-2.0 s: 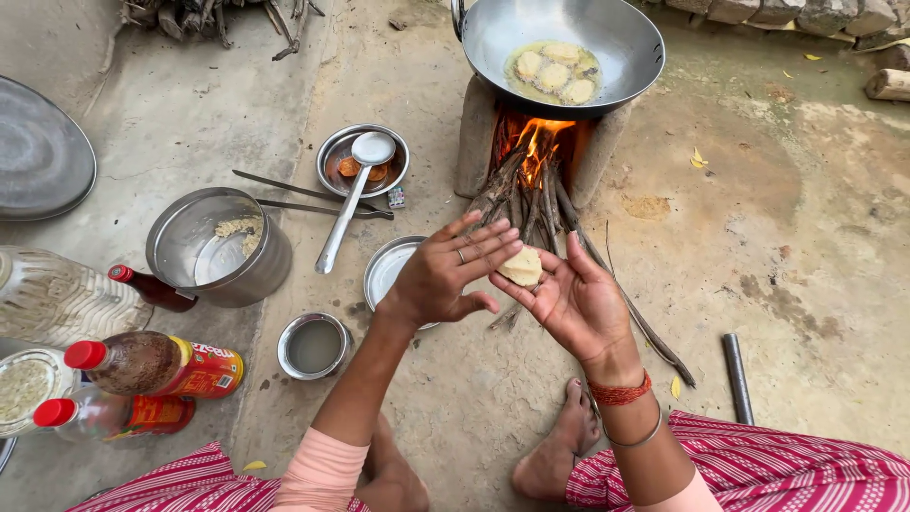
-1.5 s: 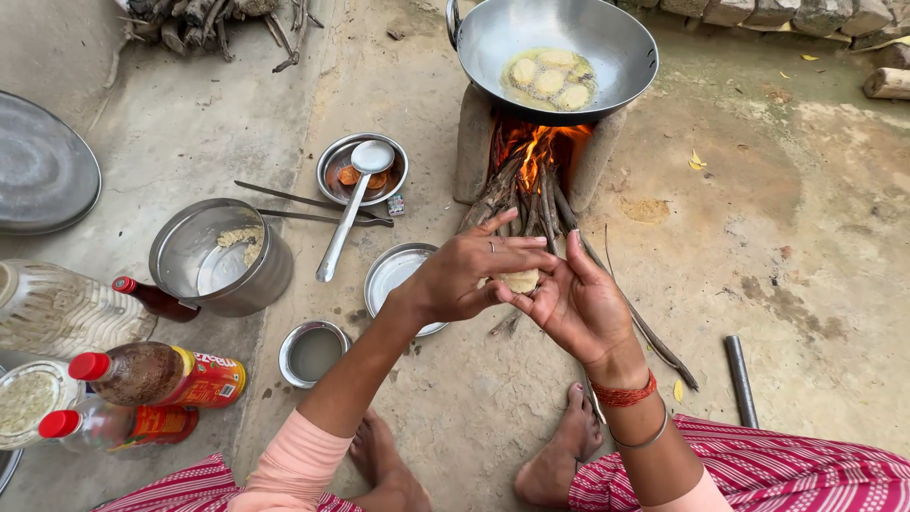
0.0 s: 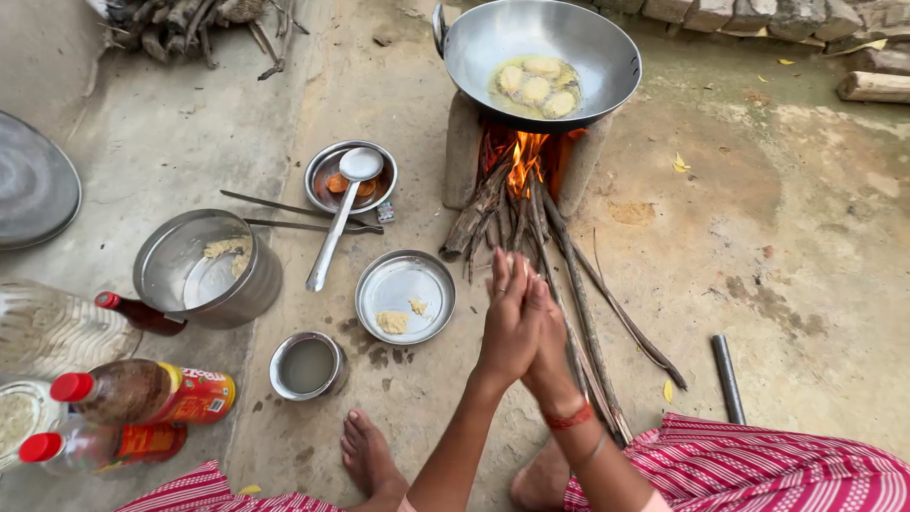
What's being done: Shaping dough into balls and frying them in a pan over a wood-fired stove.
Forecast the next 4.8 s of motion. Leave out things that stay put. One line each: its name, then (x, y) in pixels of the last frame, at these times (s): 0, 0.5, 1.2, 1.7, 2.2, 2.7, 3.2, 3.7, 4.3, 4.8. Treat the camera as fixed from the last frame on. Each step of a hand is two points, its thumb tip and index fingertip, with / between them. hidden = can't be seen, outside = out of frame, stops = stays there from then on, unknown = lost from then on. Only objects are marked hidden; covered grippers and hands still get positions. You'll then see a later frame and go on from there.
oval dough patty: (546, 246) (588, 229) (543, 159) (513, 112) stops
left hand: (537, 287)/(517, 251) (426, 274)/(408, 257) (406, 280)/(387, 267) (398, 279)/(382, 265) (405, 340)/(385, 316) (406, 345)/(382, 338) (408, 346)/(387, 338) stops
right hand: (531, 286)/(516, 259) (591, 231)/(579, 221) (540, 121)/(525, 121) (566, 104)/(536, 104) (544, 254)/(535, 226) (416, 322)/(407, 313) (414, 342)/(409, 341) (421, 323)/(419, 319) (444, 329)/(450, 327) (432, 295)/(438, 298)

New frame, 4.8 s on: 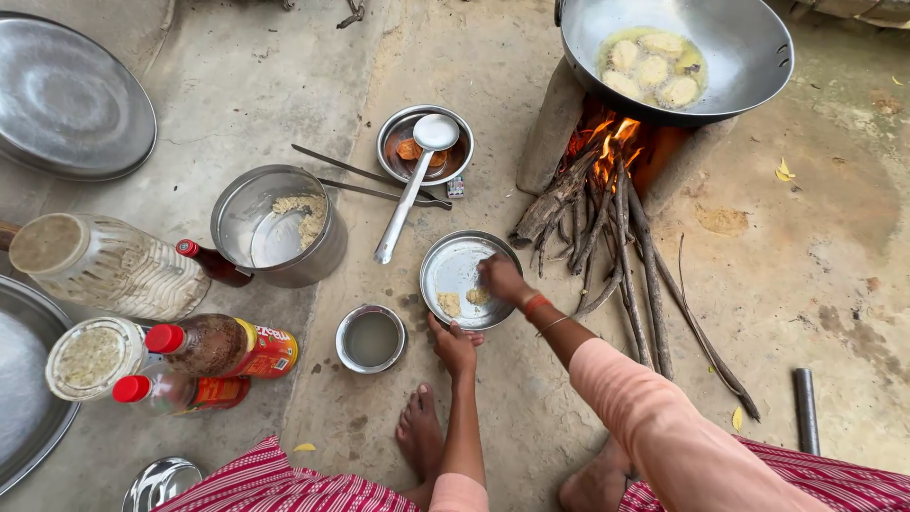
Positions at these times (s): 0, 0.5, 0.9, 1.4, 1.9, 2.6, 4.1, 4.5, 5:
pale dough piece: (478, 296) (475, 298) (473, 301) (491, 284) (513, 263) hidden (588, 287) (600, 282) (589, 279)
left hand: (455, 322)/(434, 311) (451, 320)/(433, 308) (454, 319)/(434, 309) (455, 321)/(433, 308) (477, 277)/(486, 266) (540, 281)/(556, 265) (580, 293)/(571, 253) (573, 293)/(572, 257) (536, 283)/(572, 252)
right hand: (479, 275)/(484, 278) (458, 323)/(458, 321) (475, 304)/(470, 295) (492, 308)/(494, 309) (510, 271)/(508, 253) (575, 288)/(567, 261) (600, 295)/(584, 266) (603, 292)/(604, 261) (594, 330)/(592, 271)

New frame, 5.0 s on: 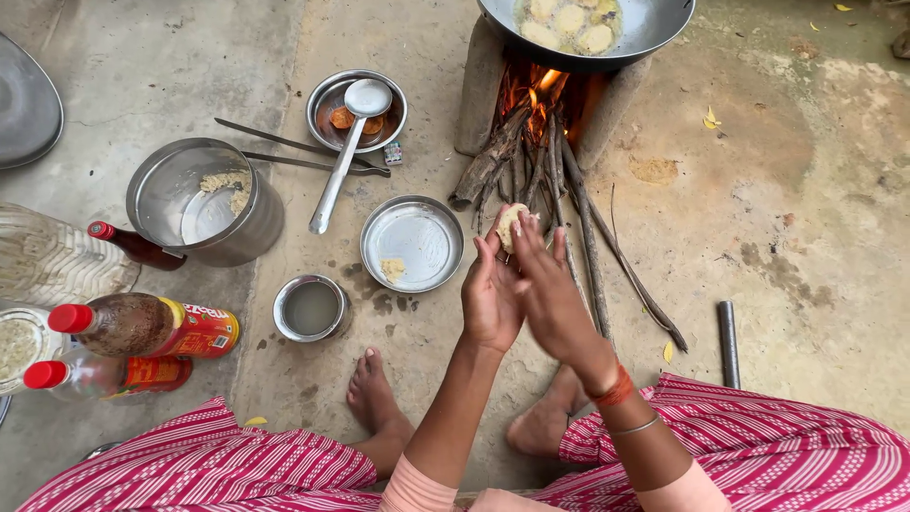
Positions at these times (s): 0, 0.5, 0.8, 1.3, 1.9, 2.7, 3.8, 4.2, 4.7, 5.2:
pale dough piece: (510, 226) (511, 244) (509, 240) (513, 241) (516, 239) (520, 262) (529, 214) (517, 250) (504, 285) (545, 189)
left hand: (472, 240)/(506, 207) (483, 239)/(509, 218) (482, 238)/(506, 215) (469, 236)/(509, 211) (469, 237)/(516, 207) (471, 233)/(536, 224) (547, 311)/(552, 232) (486, 268)/(517, 203) (459, 259)/(527, 270) (354, 205)/(425, 183)
right hand: (523, 277)/(520, 222) (551, 239)/(519, 211) (542, 262)/(516, 216) (544, 252)/(529, 245) (530, 284)/(526, 225) (591, 227)/(516, 231) (619, 225)/(536, 201) (609, 230)/(522, 220) (571, 233)/(496, 248) (622, 210)/(613, 202)

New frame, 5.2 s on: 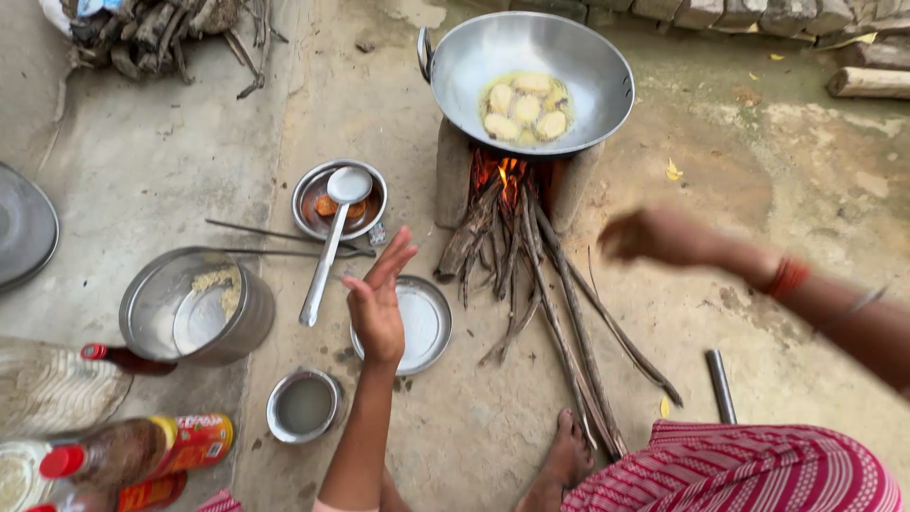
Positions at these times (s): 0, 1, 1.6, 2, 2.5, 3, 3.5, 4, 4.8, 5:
pale dough piece: (529, 243) (566, 129) (563, 100) stops
pale dough piece: (385, 344) (385, 344) (385, 344) (385, 344) (390, 351) (396, 358) (400, 307) (401, 321) (412, 342) (426, 317)
left hand: (344, 281)/(412, 250) (333, 276)/(361, 261) (369, 312)/(378, 307) (403, 366)/(391, 370) (406, 364)/(378, 355) (400, 359)/(376, 349) (405, 359)/(380, 348) (403, 357)/(379, 347) (406, 355)/(384, 347) (419, 342)/(412, 333)
right hand: (608, 254)/(599, 246) (564, 127)/(561, 118) (634, 115)/(626, 109) (458, 332)/(440, 329) (384, 342)/(376, 331) (427, 357)/(418, 354) (419, 301)/(422, 291) (437, 321)/(422, 316) (432, 338)/(432, 331) (445, 314)/(443, 300)

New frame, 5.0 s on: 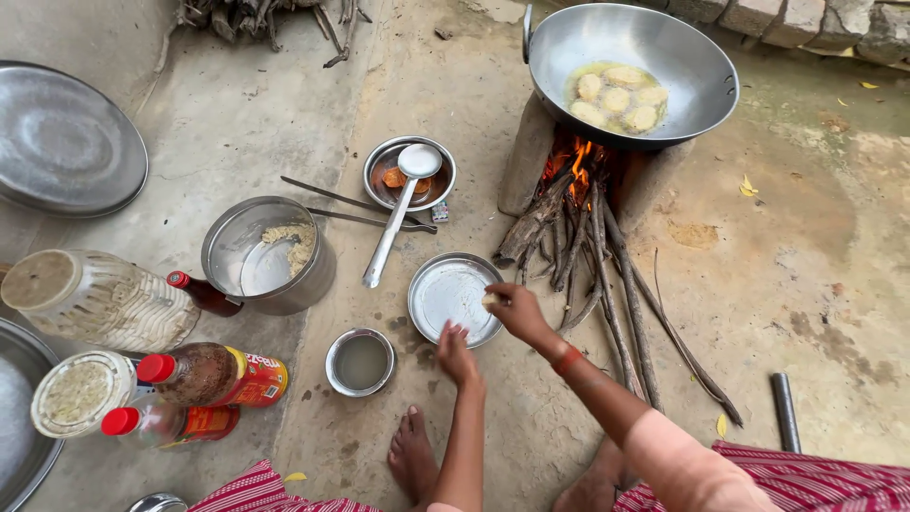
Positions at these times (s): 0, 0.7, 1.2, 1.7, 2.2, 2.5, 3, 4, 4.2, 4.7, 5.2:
pale dough piece: (492, 300) (601, 296) (626, 287) (605, 255) (594, 238) (601, 232) (582, 247) (605, 292) (605, 299) (635, 287) (618, 257)
left hand: (455, 331)/(448, 323) (543, 274)/(567, 270) (550, 262)/(575, 260) (530, 256)/(558, 249) (530, 250)/(559, 235) (512, 245)/(563, 235) (521, 249)/(558, 232) (494, 251)/(565, 283) (498, 266)/(570, 282) (575, 353)/(589, 282) (523, 280)/(554, 240)
right hand: (487, 307)/(486, 293) (586, 296)/(576, 269) (586, 295)/(583, 258) (574, 296)/(570, 254) (567, 318)/(563, 259) (548, 326)/(555, 266) (586, 298)/(577, 244) (615, 253)/(538, 272) (618, 252)/(539, 279) (632, 250)/(565, 269) (594, 289)/(569, 253)

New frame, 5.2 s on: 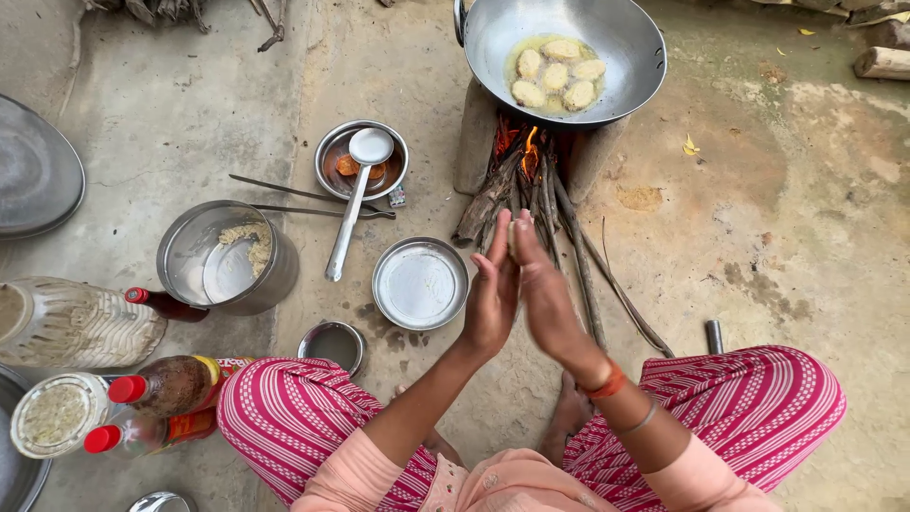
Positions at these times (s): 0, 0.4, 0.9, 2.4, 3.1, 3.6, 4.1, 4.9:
pale dough piece: (513, 239) (501, 242) (503, 240) (508, 283) (566, 212) (541, 43) (534, 66) (524, 36)
left hand: (470, 255)/(502, 212) (443, 243)/(493, 216) (442, 244)/(496, 212) (436, 257)/(510, 257) (324, 249)/(401, 224) (315, 244)/(366, 233) (326, 258)/(366, 255) (285, 257)/(281, 240)
right hand: (539, 258)/(518, 224) (582, 249)/(535, 205) (517, 288)/(517, 228) (564, 232)/(493, 267) (569, 216)/(558, 204) (536, 42)/(536, 32) (529, 64)/(533, 58) (495, 211)/(474, 195)

